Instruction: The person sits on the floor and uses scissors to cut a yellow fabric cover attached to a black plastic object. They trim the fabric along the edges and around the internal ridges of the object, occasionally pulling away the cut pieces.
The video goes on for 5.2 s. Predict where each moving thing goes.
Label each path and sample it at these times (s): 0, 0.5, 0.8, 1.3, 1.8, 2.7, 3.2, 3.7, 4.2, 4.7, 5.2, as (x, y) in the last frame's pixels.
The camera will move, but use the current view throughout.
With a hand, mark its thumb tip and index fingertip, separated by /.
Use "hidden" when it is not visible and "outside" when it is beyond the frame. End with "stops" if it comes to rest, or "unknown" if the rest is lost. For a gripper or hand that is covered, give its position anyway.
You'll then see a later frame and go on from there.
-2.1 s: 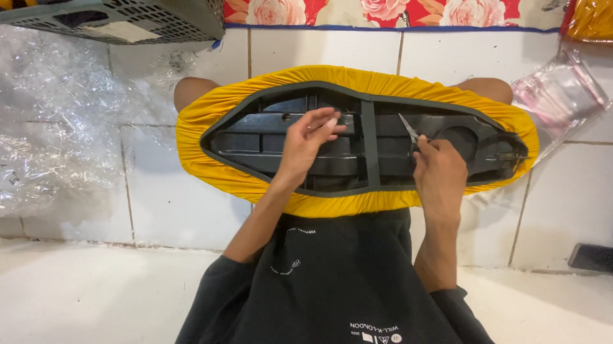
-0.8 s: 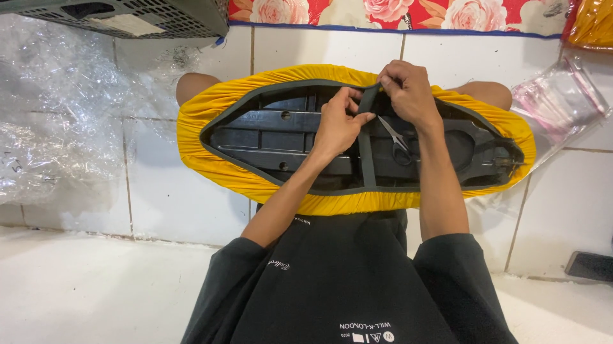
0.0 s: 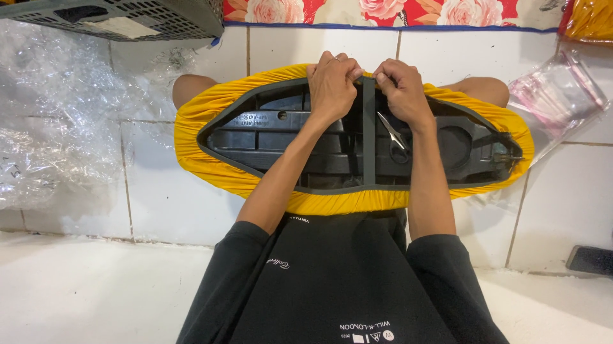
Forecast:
black-handled scissors: (395, 138) (395, 138) (395, 138) (395, 138) (395, 138) (395, 138) (395, 138) (394, 136) (393, 143) (406, 120) (397, 99)
left hand: (354, 69)/(355, 84) (355, 79)/(356, 83) (383, 125)/(368, 91) (358, 92)/(361, 87) (357, 78)/(363, 86) (353, 81)/(361, 87) (350, 86)/(361, 88) (354, 82)/(362, 87) (351, 83)/(362, 89) (352, 83)/(362, 85) (356, 83)/(364, 89)
right hand: (375, 74)/(379, 85) (377, 83)/(378, 89) (373, 79)/(375, 90) (375, 74)/(374, 87) (388, 71)/(382, 66) (370, 99)/(370, 101) (373, 104)/(377, 106) (398, 145)/(406, 132) (402, 158)/(404, 138) (416, 150)/(410, 116) (399, 115)/(399, 87)

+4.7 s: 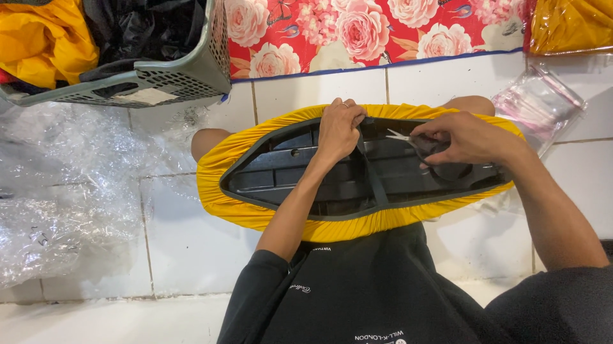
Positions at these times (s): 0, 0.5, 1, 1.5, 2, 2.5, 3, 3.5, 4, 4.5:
black-handled scissors: (412, 140) (399, 124) (395, 114) (396, 113) (405, 126) (394, 168) stops
left hand: (356, 116)/(365, 116) (360, 116)/(367, 120) (358, 117)/(366, 120) (353, 119)/(363, 119) (352, 118)/(364, 121) (360, 117)/(366, 121) (359, 116)/(363, 122) (360, 117)/(363, 122) (354, 120)/(358, 122) (368, 132)/(365, 124)
right hand: (425, 166)/(413, 137) (405, 137)/(399, 114) (398, 116)/(390, 110) (406, 110)/(400, 114) (418, 129)/(407, 130) (401, 170)/(399, 162) (366, 141)/(366, 148) (370, 136)/(370, 139) (387, 115)/(387, 132) (225, 131)/(228, 124)

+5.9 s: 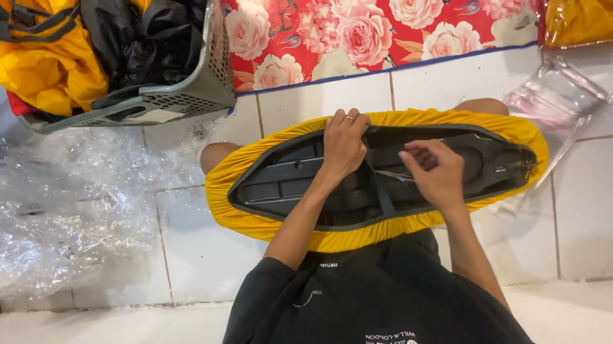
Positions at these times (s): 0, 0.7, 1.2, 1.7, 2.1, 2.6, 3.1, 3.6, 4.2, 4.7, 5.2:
black-handled scissors: (399, 177) (399, 177) (399, 177) (399, 177) (399, 177) (399, 177) (399, 177) (400, 177) (398, 151) (393, 145) (395, 127)
right hand: (400, 154)/(406, 147) (382, 118)/(383, 122) (376, 146)/(378, 150) (383, 154)/(385, 158) (395, 182)/(396, 181) (388, 204)/(384, 202) (404, 107)/(397, 112) (409, 189)/(409, 173) (408, 166)/(407, 145) (399, 160)/(401, 136) (416, 143)/(390, 132)

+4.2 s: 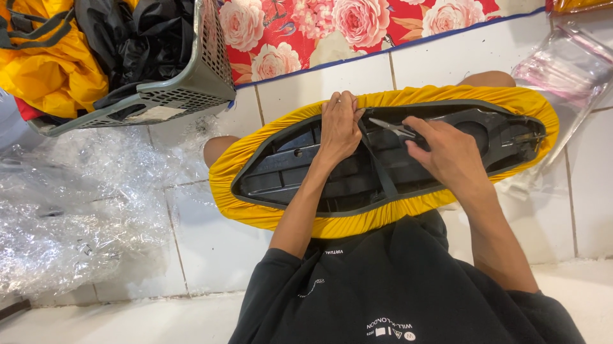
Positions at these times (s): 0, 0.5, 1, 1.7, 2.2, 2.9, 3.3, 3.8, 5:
black-handled scissors: (398, 131) (394, 125) (394, 106) (424, 118) (406, 115) (411, 109) (397, 134) (403, 134) (406, 139)
left hand: (361, 108)/(356, 115) (360, 108)/(356, 115) (362, 108)/(358, 112) (360, 114)/(357, 111) (364, 109)/(355, 117) (363, 111)/(353, 116) (361, 113)/(355, 118) (262, 111)/(266, 120) (213, 135)/(216, 115)
right hand: (409, 146)/(408, 124) (400, 140)/(401, 115) (417, 121)/(389, 112) (447, 131)/(432, 102) (402, 124)/(405, 102) (399, 117)/(408, 101) (390, 149)/(399, 131) (399, 147)/(405, 129) (402, 146)/(409, 131)

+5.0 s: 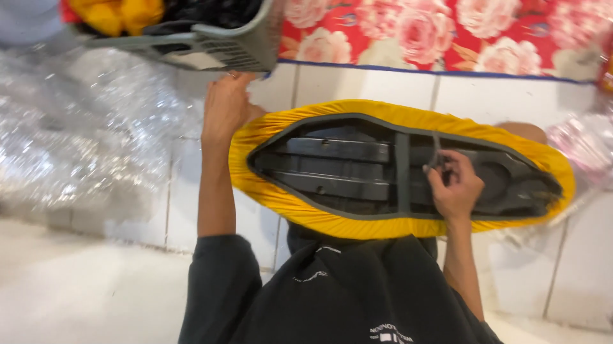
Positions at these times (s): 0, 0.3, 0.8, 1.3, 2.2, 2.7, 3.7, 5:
black-handled scissors: (439, 160) (437, 159) (440, 159) (459, 158) (430, 166) (418, 160) (441, 159) (440, 159)
left hand: (250, 98)/(259, 79) (394, 131)/(399, 119) (414, 131)/(411, 126) (410, 122)/(407, 124) (407, 139)/(408, 130) (407, 123)/(401, 126) (272, 63)/(276, 74) (253, 108)/(260, 99)
right hand: (430, 166)/(442, 154) (432, 169)/(444, 155) (432, 170)/(444, 154) (462, 170)/(452, 156) (426, 171)/(424, 161) (411, 173)/(425, 158) (434, 166)/(445, 156) (433, 166)/(442, 157)

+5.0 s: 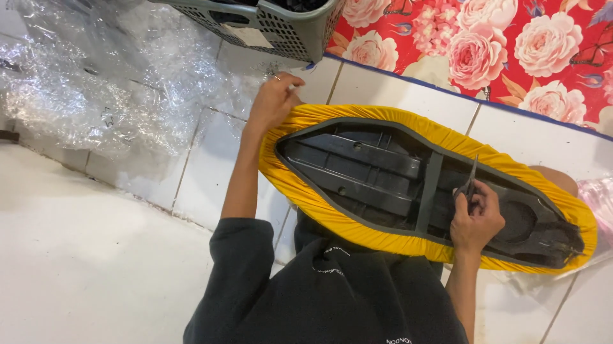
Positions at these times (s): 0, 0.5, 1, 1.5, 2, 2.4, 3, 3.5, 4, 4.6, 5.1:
black plastic seat with yellow fabric cover: (424, 188) (421, 186) (422, 185) (424, 187) (429, 191) (434, 194) (436, 197) (432, 195) (426, 196) (434, 177) (430, 172)
black-handled scissors: (470, 185) (467, 184) (468, 185) (471, 186) (474, 187) (475, 187) (477, 188) (474, 187) (503, 193) (535, 194) (519, 186)
left hand: (295, 93)/(304, 86) (319, 119)/(321, 111) (320, 94)/(303, 105) (353, 97)/(349, 101) (446, 160)/(448, 147) (461, 146)/(459, 133) (440, 145)/(459, 133) (418, 239)/(417, 219) (381, 262)/(398, 228) (377, 224)/(387, 204) (404, 201)/(412, 202)
right hand: (461, 191)/(472, 183) (459, 190)/(470, 181) (460, 190)/(469, 182) (462, 192)/(476, 184) (465, 194)/(480, 185) (466, 197)/(482, 186) (465, 197)/(481, 187) (464, 197)/(479, 186) (486, 199)/(507, 184) (524, 192)/(540, 185) (506, 193)/(526, 180)

